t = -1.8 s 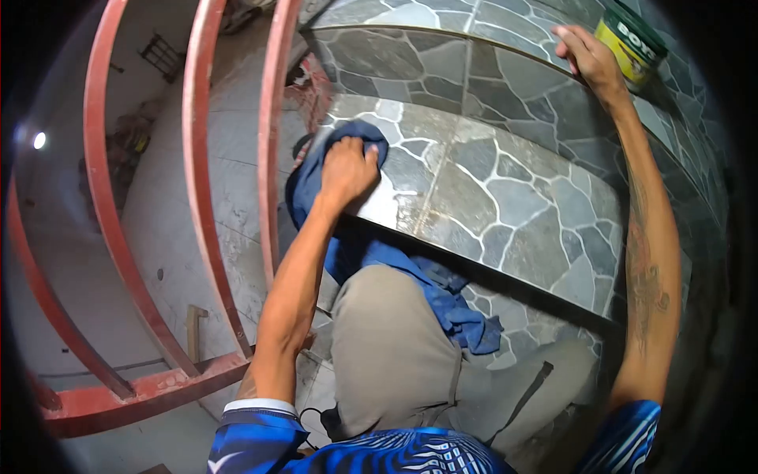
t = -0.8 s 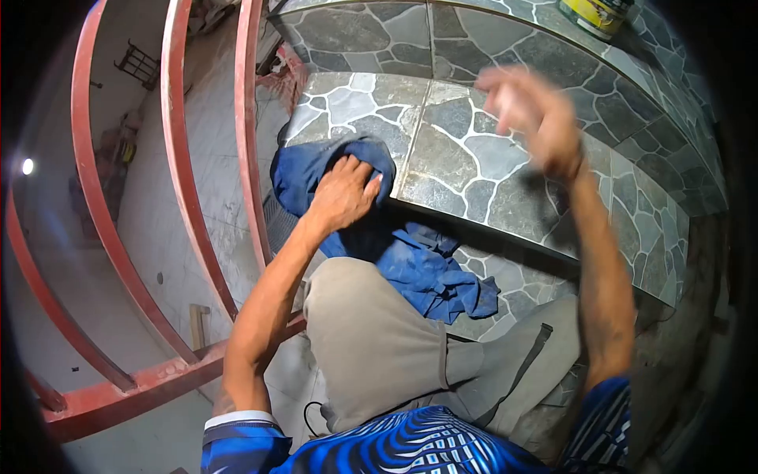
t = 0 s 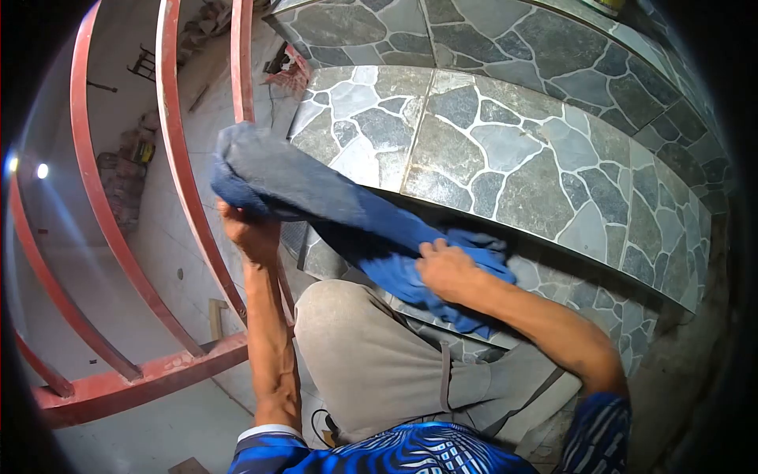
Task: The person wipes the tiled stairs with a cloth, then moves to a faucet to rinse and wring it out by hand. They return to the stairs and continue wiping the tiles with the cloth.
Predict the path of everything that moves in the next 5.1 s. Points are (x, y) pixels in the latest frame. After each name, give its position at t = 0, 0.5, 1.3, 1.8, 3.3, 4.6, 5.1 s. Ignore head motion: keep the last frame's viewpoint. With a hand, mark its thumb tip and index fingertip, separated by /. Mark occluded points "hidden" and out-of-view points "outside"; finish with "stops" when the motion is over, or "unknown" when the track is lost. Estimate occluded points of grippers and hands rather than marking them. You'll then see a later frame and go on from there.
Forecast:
blue cloth: (361, 225) (412, 241) (421, 251) (419, 247) (409, 228) (405, 218) (435, 238)
left hand: (214, 197)/(235, 162) (429, 144)/(414, 135) (421, 169)/(410, 161) (415, 159)/(404, 154) (435, 106)/(423, 105) (458, 106)/(438, 101) (508, 122)/(493, 115)
right hand: (435, 279)/(431, 270) (450, 317)/(447, 297) (444, 311)/(451, 280) (456, 318)/(453, 298) (454, 269)/(457, 260) (478, 243)/(484, 233) (521, 180)/(523, 168)

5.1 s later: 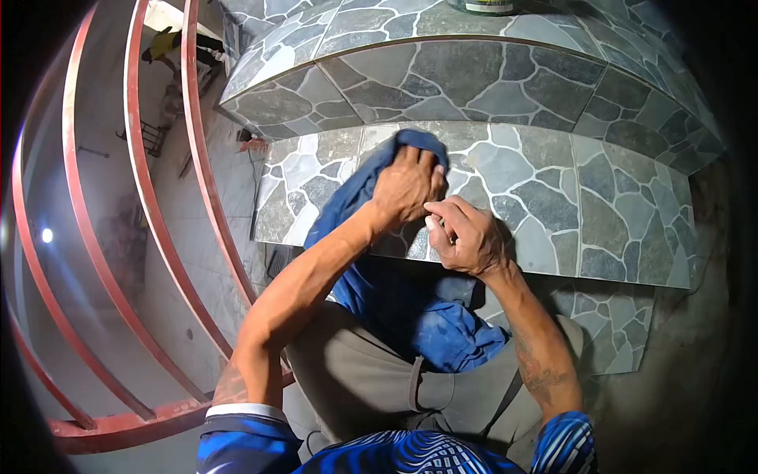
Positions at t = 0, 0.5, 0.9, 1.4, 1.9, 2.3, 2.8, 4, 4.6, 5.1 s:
blue cloth: (379, 284) (379, 292) (374, 287) (383, 281) (380, 258) (395, 262) (398, 265) (397, 285) (407, 298) (393, 268)
left hand: (428, 163)/(417, 159) (376, 157)/(376, 152) (374, 154)/(368, 149) (405, 170)/(407, 156) (421, 158)/(427, 147) (456, 156)/(462, 140) (486, 157)/(495, 141) (466, 186)/(471, 170) (458, 190)/(465, 177) (464, 164)/(461, 152)
right hand: (432, 222)/(434, 210) (432, 220)/(436, 209) (430, 223)/(433, 212) (423, 245)/(427, 233) (415, 253)/(425, 244) (414, 255)/(430, 248) (416, 254)/(432, 254) (416, 257)/(436, 261) (413, 268)/(435, 270) (410, 282)/(430, 280)

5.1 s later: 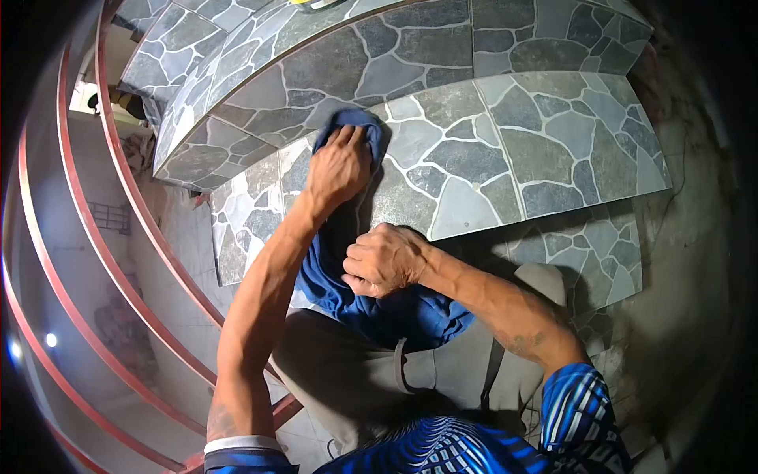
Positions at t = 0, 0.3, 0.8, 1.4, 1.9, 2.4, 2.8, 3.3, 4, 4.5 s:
blue cloth: (334, 273) (335, 269) (338, 267) (331, 272) (343, 282) (340, 290) (354, 297) (351, 281) (352, 280) (350, 287)
left hand: (367, 152)/(363, 142) (362, 173)/(363, 153) (370, 199)/(380, 173) (361, 177)/(367, 156) (375, 185)/(386, 157) (399, 157)/(402, 131) (408, 144)/(405, 125) (403, 153)/(396, 131) (362, 203)/(360, 184) (360, 192)/(357, 174)
right hand: (349, 281)/(367, 273) (351, 280)/(368, 273) (351, 281)/(369, 272) (350, 281)/(365, 272) (354, 280)/(367, 267) (344, 282)/(366, 267) (349, 276)/(367, 267) (359, 299)/(378, 290) (370, 262)/(388, 262) (365, 264)/(383, 261)

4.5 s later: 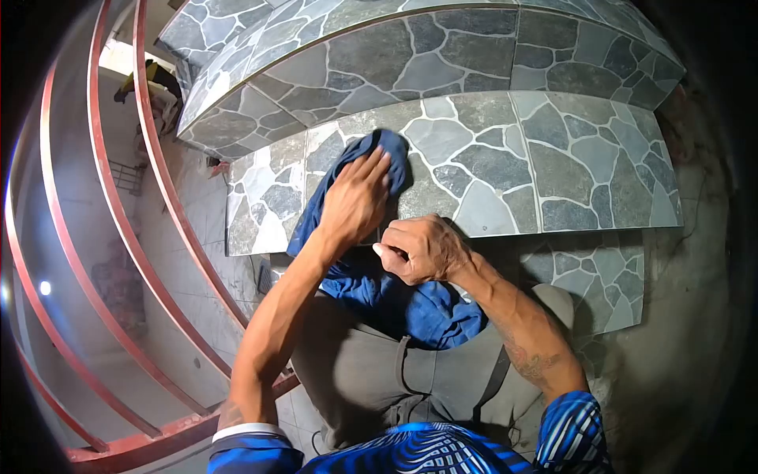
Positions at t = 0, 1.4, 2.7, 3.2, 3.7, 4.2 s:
blue cloth: (361, 273) (355, 272) (338, 265) (326, 253) stops
left hand: (386, 181)/(386, 163) (332, 180)/(329, 169) (308, 160)/(318, 140) (273, 127)/(289, 115) (278, 129)/(285, 119) (288, 151)/(289, 133)
right hand: (381, 251)/(399, 251) (380, 248)/(390, 247) (381, 238)/(390, 242) (377, 240)/(386, 241) (376, 235)/(385, 240) (374, 234)/(384, 236)

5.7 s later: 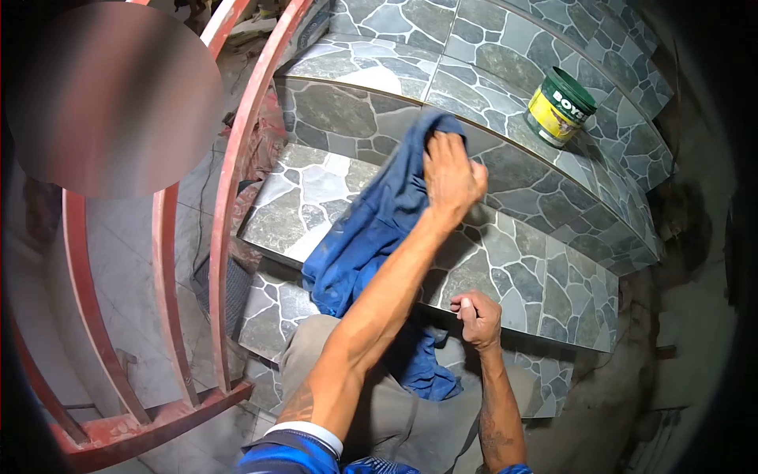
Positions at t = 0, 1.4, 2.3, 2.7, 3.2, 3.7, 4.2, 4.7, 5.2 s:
blue cloth: (367, 243) (362, 236) (373, 232) (374, 232) (362, 229) (370, 229) (374, 234) (354, 234) (337, 227)
left hand: (474, 165)/(455, 141) (463, 140)/(435, 127) (472, 159)/(446, 138) (472, 160)/(449, 140) (451, 134)/(424, 121) (470, 156)/(445, 137) (475, 171)/(453, 147) (420, 131)/(399, 117) (388, 123)/(374, 117)

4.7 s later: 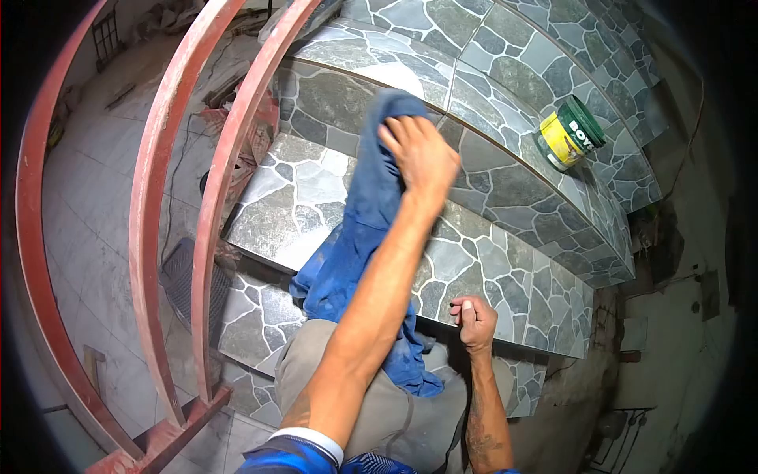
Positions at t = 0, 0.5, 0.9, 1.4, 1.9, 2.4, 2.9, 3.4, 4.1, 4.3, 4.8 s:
blue cloth: (355, 243) (336, 234) (353, 238) (373, 250) (367, 251) (368, 259) (390, 303) (385, 313) (374, 310) (348, 306) (345, 315)
left hand: (437, 140)/(417, 122) (402, 126)/(387, 117) (445, 148)/(424, 130) (484, 220)/(479, 200) (477, 190)/(452, 173) (481, 178)/(445, 160) (428, 164)/(425, 161) (404, 156)/(415, 147) (311, 93)/(315, 102) (224, 73)/(238, 53) (333, 148)/(351, 148)
right hand: (465, 302)/(456, 303) (465, 302)/(457, 304) (464, 301)/(456, 302) (464, 302)/(456, 303) (465, 302)/(457, 302) (464, 301)/(455, 303) (465, 301)/(458, 303) (468, 303)/(459, 301) (398, 377)/(407, 364) (386, 399)/(384, 385) (378, 395)/(378, 379)

